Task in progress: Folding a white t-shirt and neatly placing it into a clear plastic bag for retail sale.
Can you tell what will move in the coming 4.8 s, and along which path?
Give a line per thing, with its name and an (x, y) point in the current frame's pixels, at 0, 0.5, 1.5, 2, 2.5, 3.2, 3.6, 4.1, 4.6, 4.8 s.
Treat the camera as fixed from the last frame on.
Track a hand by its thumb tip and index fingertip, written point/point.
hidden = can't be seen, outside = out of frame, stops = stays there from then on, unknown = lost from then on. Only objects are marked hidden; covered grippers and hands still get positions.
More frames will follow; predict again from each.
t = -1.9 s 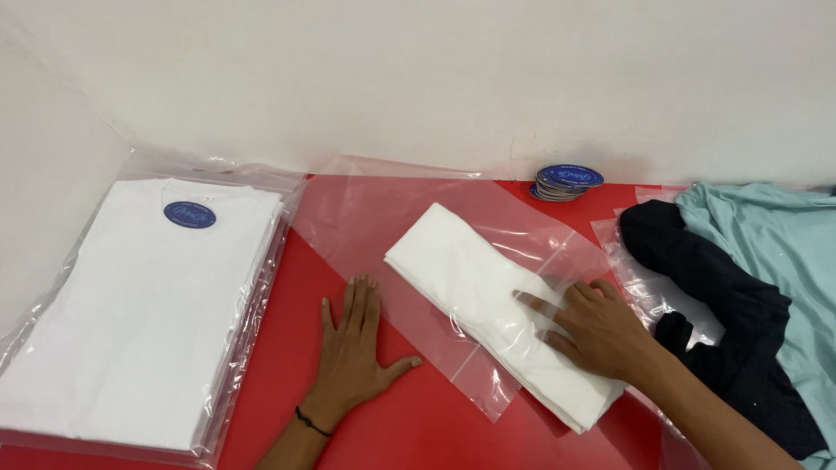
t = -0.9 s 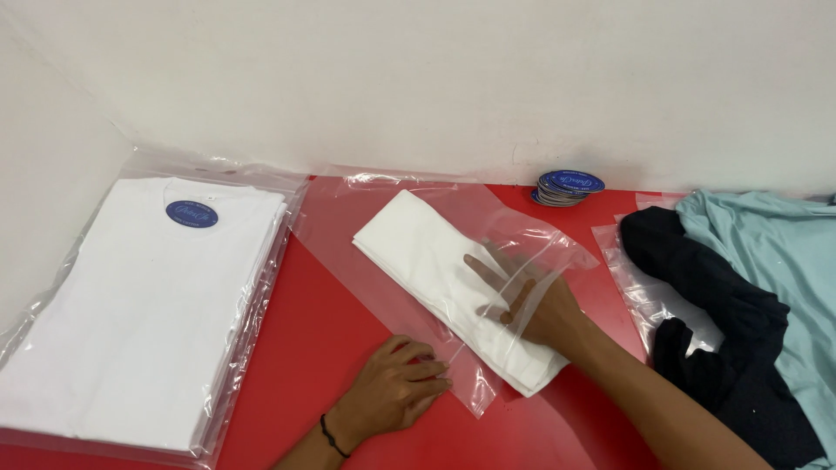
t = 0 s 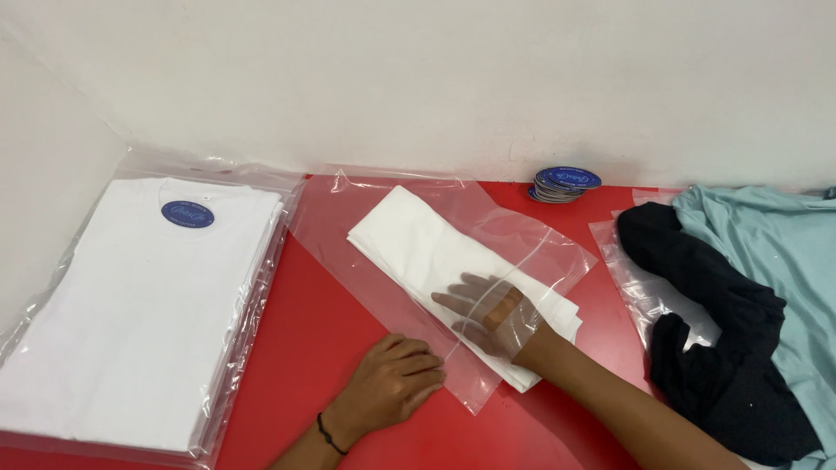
folded white t-shirt: (461, 286) (462, 284) (458, 277) (417, 250) (447, 282) (434, 279) (424, 280) stops
clear plastic zip bag: (440, 274) (440, 274) (439, 276) (433, 273) (450, 303) (451, 304) (448, 305) (449, 304) (450, 296) (450, 292)
left hand: (443, 377)/(441, 377) (438, 366)/(416, 353) (421, 348)/(430, 356) (419, 347)/(427, 357) (439, 364)/(421, 332) (428, 368)/(421, 318) (432, 374)/(420, 315) (448, 396)/(427, 317) (447, 388)/(427, 311) (441, 365)/(430, 319)
right hand: (456, 322)/(440, 296) (440, 362)/(439, 294) (510, 351)/(480, 318) (458, 314)/(430, 289) (486, 346)/(485, 300) (476, 356)/(468, 328) (472, 370)/(462, 311) (487, 386)/(465, 351) (507, 307)/(497, 304) (514, 282)/(525, 299)

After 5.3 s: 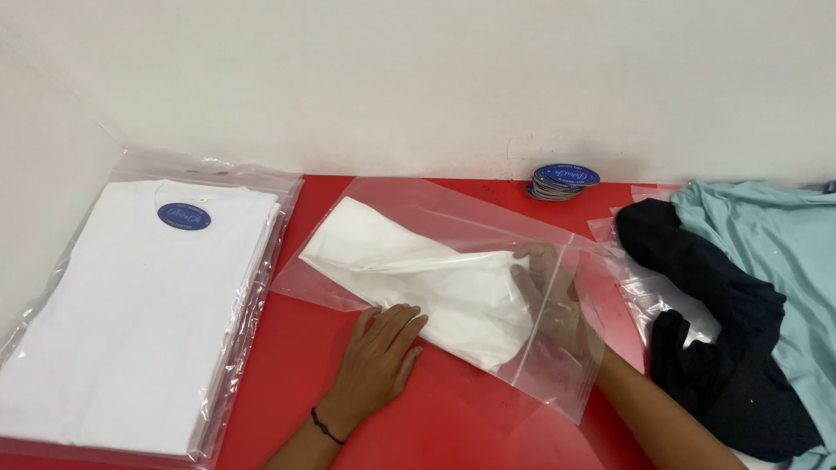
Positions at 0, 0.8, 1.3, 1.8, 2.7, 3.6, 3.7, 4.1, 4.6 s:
folded white t-shirt: (422, 282) (428, 273) (430, 277) (435, 279) (440, 297) (448, 308) (446, 314) (441, 331) (440, 322)
clear plastic zip bag: (444, 292) (441, 287) (443, 292) (442, 292) (457, 315) (462, 318) (460, 323) (459, 331) (455, 328)
left hand: (417, 342)/(424, 321) (422, 348)/(419, 317) (422, 351)/(422, 325) (415, 345)/(402, 313) (406, 337)/(394, 324) (387, 325)/(371, 295) (362, 311)/(342, 279) (351, 306)/(314, 271) (359, 310)/(311, 271)
right hand: (529, 268)/(516, 263) (504, 262)/(523, 222) (516, 271)/(517, 232) (461, 289)/(449, 271) (432, 293)/(413, 277) (403, 314)/(408, 261) (402, 326)/(407, 270) (398, 355)/(385, 301) (378, 296)/(383, 250)

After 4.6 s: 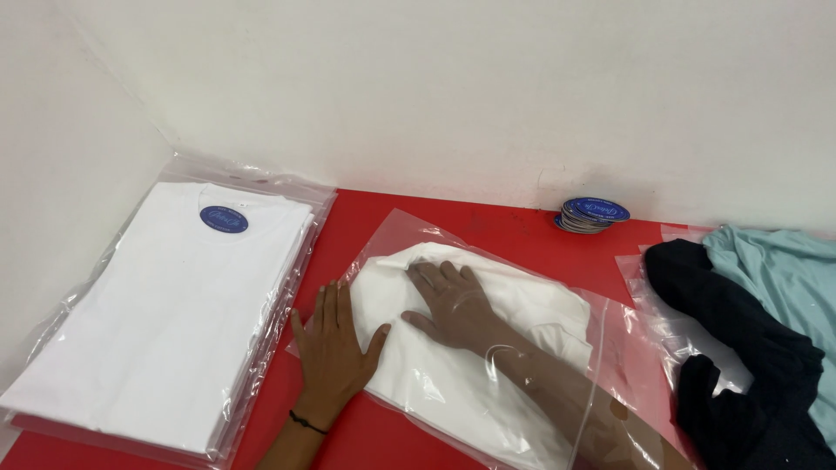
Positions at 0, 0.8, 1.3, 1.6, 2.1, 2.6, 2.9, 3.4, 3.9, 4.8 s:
folded white t-shirt: (464, 345) (460, 339) (460, 338) (461, 338) (463, 337) (462, 340) (466, 338) (458, 339) (449, 337) (449, 336)
left hand: (387, 325)/(343, 283) (390, 329)/(348, 285) (390, 329)/(349, 283) (389, 329)/(350, 285) (391, 332)/(351, 286) (392, 335)/(351, 289) (394, 333)/(358, 287) (396, 338)/(371, 293) (399, 339)/(380, 294) (397, 340)/(384, 296)
right hand: (405, 313)/(412, 268) (389, 292)/(396, 240) (388, 292)/(394, 237) (389, 288)/(396, 240) (510, 348)/(525, 295) (513, 368)/(530, 294) (547, 361)/(571, 309) (524, 374)/(548, 322) (509, 371)/(539, 316) (540, 340)/(554, 294)

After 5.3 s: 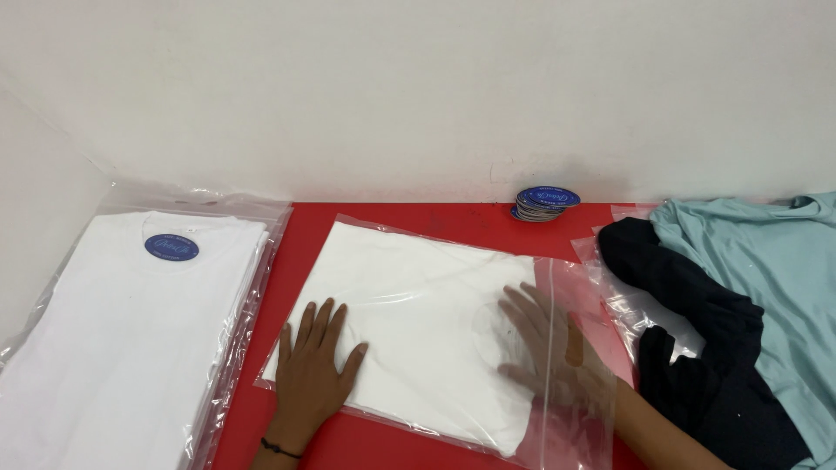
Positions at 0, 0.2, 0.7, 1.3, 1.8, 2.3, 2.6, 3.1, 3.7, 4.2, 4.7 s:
folded white t-shirt: (413, 336) (412, 337) (416, 337) (410, 333) (411, 332) (410, 332) (411, 332) (412, 332) (411, 333) (389, 326) (389, 326)
clear plastic zip bag: (439, 342) (438, 344) (440, 344) (435, 339) (437, 339) (436, 338) (437, 338) (438, 338) (437, 339) (416, 331) (415, 327)
left hand: (362, 347)/(342, 306) (361, 347)/(342, 306) (361, 346)/(341, 305) (360, 345)/(337, 305) (360, 346)/(338, 305) (359, 345)/(337, 304) (360, 344)/(337, 304) (361, 344)/(338, 304) (360, 345)/(336, 304) (356, 344)/(334, 308) (374, 348)/(373, 323)
right hand: (500, 364)/(503, 302) (506, 437)/(479, 380) (529, 396)/(515, 357) (530, 361)/(527, 303) (513, 430)/(487, 342) (476, 373)/(465, 303) (467, 326)/(494, 268) (460, 310)/(460, 266) (539, 326)/(526, 286) (581, 226)/(580, 212) (551, 210)/(555, 196)

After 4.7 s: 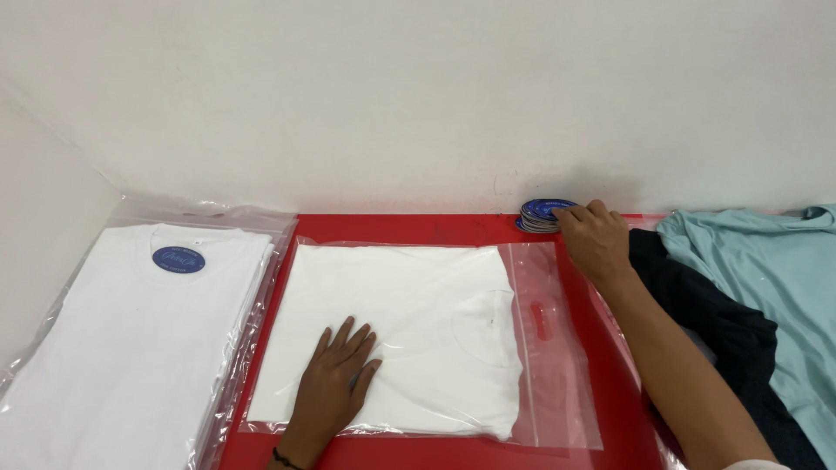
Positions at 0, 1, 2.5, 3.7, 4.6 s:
folded white t-shirt: (391, 339) (391, 339) (391, 339) (473, 384) (480, 382)
clear plastic zip bag: (418, 342) (418, 342) (417, 343) (474, 360) (479, 358)
blue oval brand tag: (554, 209) (577, 236) (468, 327) stops
left hand: (376, 363)/(376, 337) (370, 360)/(375, 337) (382, 364)/(358, 317) (413, 331)/(392, 344) (392, 270)/(396, 277)
right hand: (556, 222)/(560, 209) (588, 243)/(586, 231) (595, 313)/(596, 273) (514, 366)/(503, 320) (460, 355)/(457, 306)

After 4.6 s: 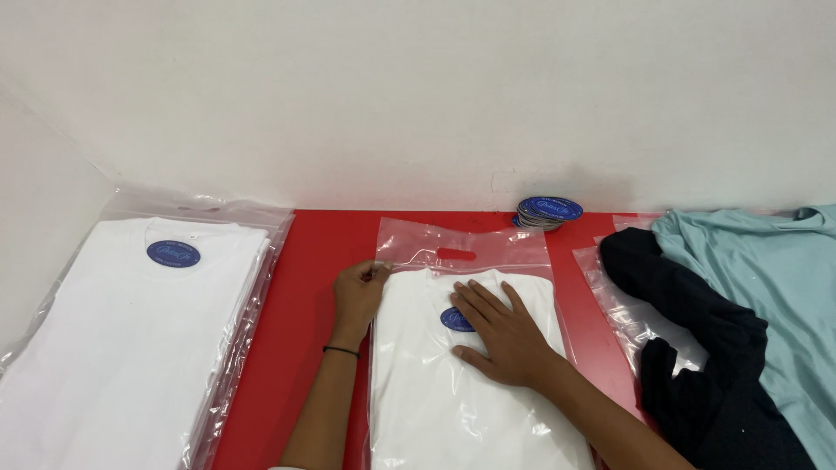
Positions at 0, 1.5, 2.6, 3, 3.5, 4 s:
left hand: (386, 265)/(390, 272) (408, 270)/(401, 271) (407, 270)/(404, 274) (415, 276)/(408, 272) stops
right hand: (453, 349)/(451, 301) (411, 275)/(408, 265) (415, 278)/(411, 270) (418, 278)/(415, 268) (426, 278)/(424, 269) (435, 281)/(430, 266)

